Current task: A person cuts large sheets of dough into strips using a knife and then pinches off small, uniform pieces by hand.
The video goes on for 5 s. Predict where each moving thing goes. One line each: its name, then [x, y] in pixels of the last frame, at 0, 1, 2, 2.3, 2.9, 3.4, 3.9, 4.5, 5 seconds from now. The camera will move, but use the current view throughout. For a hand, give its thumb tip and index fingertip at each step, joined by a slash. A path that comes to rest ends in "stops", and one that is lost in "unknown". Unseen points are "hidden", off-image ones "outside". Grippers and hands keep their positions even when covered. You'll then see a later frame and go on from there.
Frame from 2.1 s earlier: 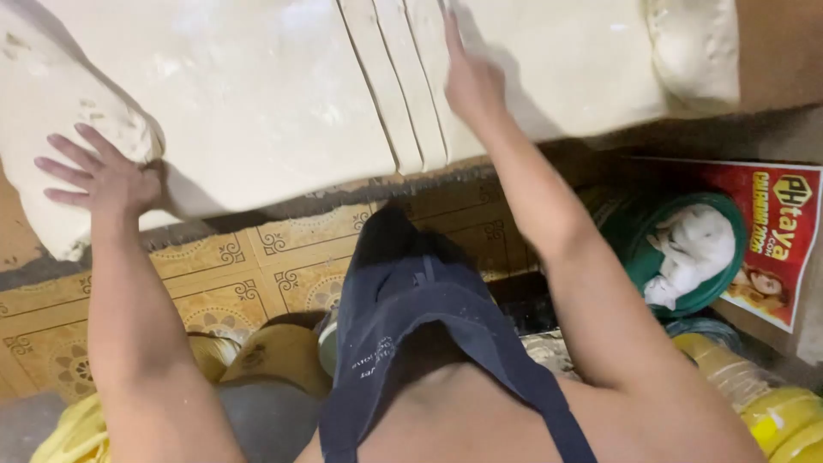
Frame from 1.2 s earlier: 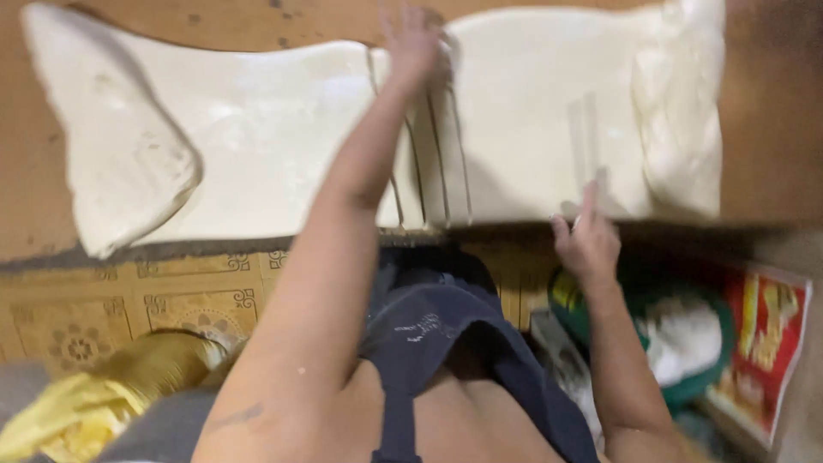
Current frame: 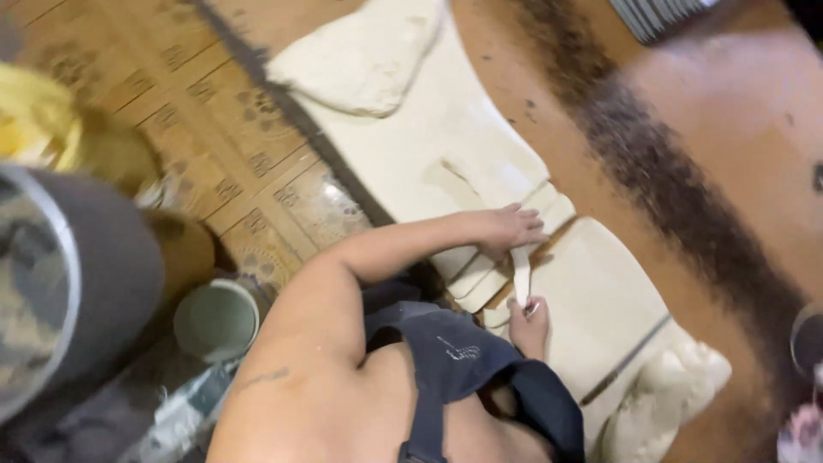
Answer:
dough strip: [521, 270] [652, 207] [575, 241] [619, 199] [591, 199] [577, 197] [539, 219] [581, 194] [604, 206]
small dough piece: hidden hidden [597, 218] [675, 141] [636, 120] stops
small dough piece: hidden hidden hidden hidden hidden [619, 193] [607, 141] stops
small dough piece: hidden hidden hidden hidden hidden hidden [560, 206] [577, 153] [577, 153]
left hand: [499, 256]/[547, 239] [637, 230]/[641, 222] [602, 276]/[599, 285] [608, 216]/[668, 166] [561, 204]/[640, 163] [573, 225]/[596, 203] [550, 234]/[554, 235] [548, 197]/[570, 197] [563, 211]/[641, 179]
right hand: [511, 301]/[524, 305] [674, 186]/[709, 173] [602, 211]/[616, 220] [611, 204]/[623, 191] [585, 192]/[595, 194] [565, 209]/[615, 188] [573, 197]/[585, 209] [587, 188]/[598, 177] [588, 211]/[629, 186]

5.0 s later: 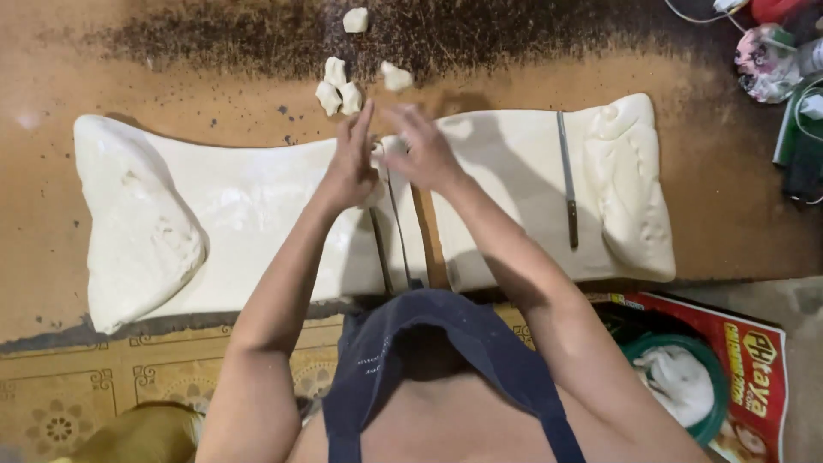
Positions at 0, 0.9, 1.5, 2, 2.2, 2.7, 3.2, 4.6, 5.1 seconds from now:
dough strip: [370, 157] [374, 124] [381, 143] [396, 155] [398, 164] [388, 134] [426, 173] hidden hidden
dough strip: [405, 212] [405, 212] [405, 212] [405, 212] [405, 212] [405, 212] [405, 212] [456, 215] [384, 208]
left hand: [369, 176]/[371, 100] [380, 133]/[379, 125] [406, 168]/[395, 135] [398, 176]/[389, 179] [417, 173]/[408, 164] [396, 149]/[382, 135] [425, 180]/[435, 171] [433, 262]/[437, 247] [426, 236]/[407, 226]
right hand: [381, 156]/[375, 112] [368, 122]/[364, 101] [390, 144]/[410, 83] [384, 143]/[402, 151] [392, 149]/[406, 97] [370, 130]/[371, 115] [374, 123]/[396, 89] [469, 179]/[506, 178] [383, 222]/[386, 207]

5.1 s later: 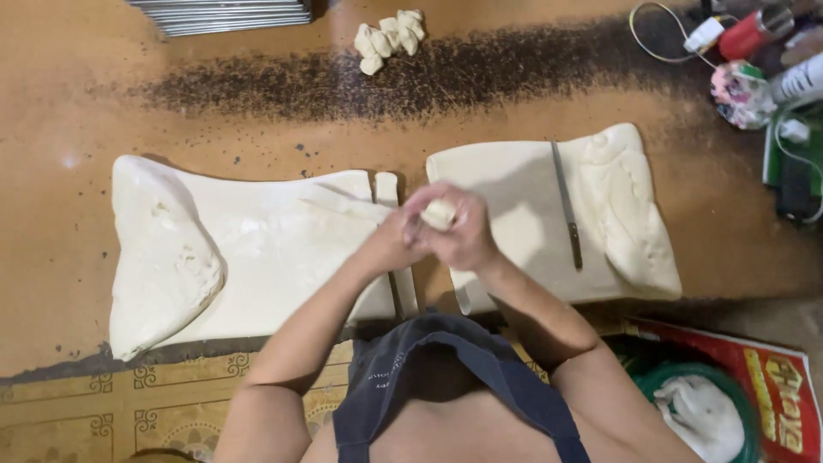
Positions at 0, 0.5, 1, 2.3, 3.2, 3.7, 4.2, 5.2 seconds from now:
dough strip: [399, 216] [389, 133] [400, 170] [393, 193] [377, 180] [381, 205] [369, 178] [358, 171]
left hand: [437, 245]/[419, 236] [410, 136]/[411, 110] [417, 176]/[411, 170] [414, 199]/[404, 201] [407, 188]/[398, 145] [400, 217]/[399, 213] [389, 181]/[388, 180] [362, 184]/[358, 133]
right hand: [400, 220]/[403, 207] [396, 104]/[390, 88] [411, 138]/[423, 146] [406, 167]/[420, 174] [407, 168]/[417, 120] [398, 162]/[415, 165] [369, 168]/[376, 156] [371, 168]/[377, 135]

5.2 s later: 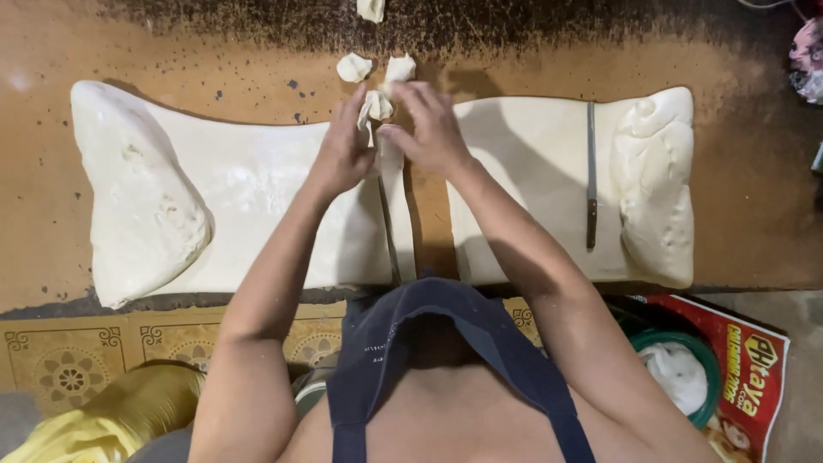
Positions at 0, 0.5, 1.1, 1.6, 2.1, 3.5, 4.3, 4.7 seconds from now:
dough strip: [360, 135] [401, 160] [386, 122] [409, 114] [389, 120] [411, 125] hidden hidden
left hand: [364, 147]/[363, 87] [406, 173]/[394, 169] [416, 157]/[404, 117] [408, 131]/[416, 76] [394, 144]/[386, 83] [416, 137]/[422, 117] [375, 74]/[377, 37] [449, 69]/[444, 58]
right hand: [376, 129]/[385, 89] [405, 111]/[426, 115] [408, 112]/[421, 51] [390, 117]/[399, 71] [405, 117]/[425, 64] [397, 133]/[397, 111] [390, 76]/[395, 13] [411, 56]/[424, 34]

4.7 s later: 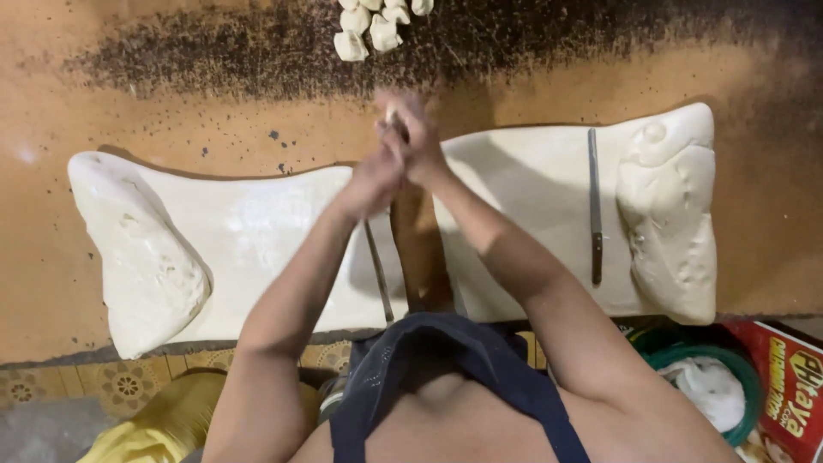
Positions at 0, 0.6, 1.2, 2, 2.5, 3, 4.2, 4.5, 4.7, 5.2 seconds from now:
dough strip: [387, 244] [380, 264] [389, 290] [371, 278] [363, 306] [371, 277] [346, 279] [363, 284] [339, 269] [352, 289]
small dough piece: hidden hidden hidden hidden [425, 214] [335, 154] stops
left hand: [405, 147]/[405, 126] [373, 293]/[344, 246] [342, 365]/[336, 307] [387, 301]/[379, 293] [415, 368]/[423, 357] [396, 284]/[400, 284] [361, 284]/[349, 251] [398, 321]/[404, 314] [347, 309]/[341, 262] [387, 324]/[389, 326]
right hand: [379, 112]/[391, 87] [354, 264]/[368, 251] [407, 354]/[437, 363] [364, 350]/[364, 310] [406, 239]/[425, 224] [373, 303]/[385, 291] [348, 302]/[339, 297] [383, 257]/[399, 253] [355, 298]/[357, 264] [376, 241]/[395, 220]

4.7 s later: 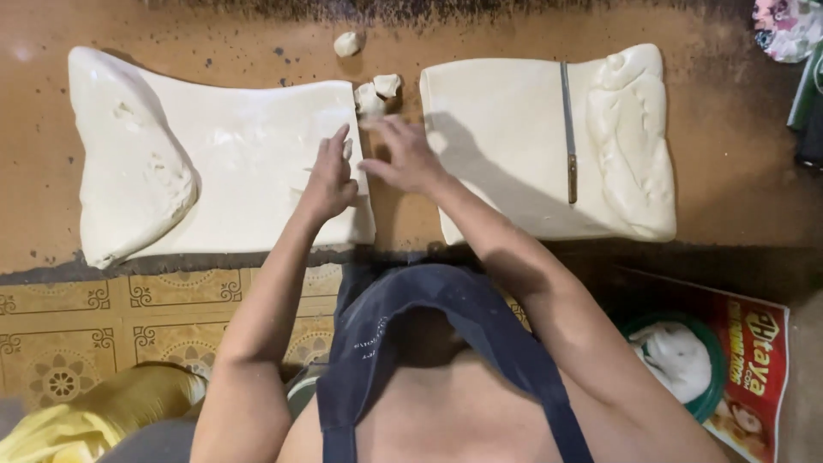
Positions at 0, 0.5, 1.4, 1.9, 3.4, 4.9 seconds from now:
dough strip: [337, 167] [345, 186] [387, 196] [373, 145] [353, 120] hidden
left hand: [347, 184]/[346, 126] [387, 188]/[389, 192] [410, 199]/[405, 204] [373, 159]/[375, 159] [362, 137]/[362, 124] [371, 25]/outside
right hand: [356, 164]/[362, 124] [375, 135]/[394, 117] [391, 135]/[408, 119] [353, 147]/[363, 131] [340, 129]/[343, 96] [368, 48]/outside

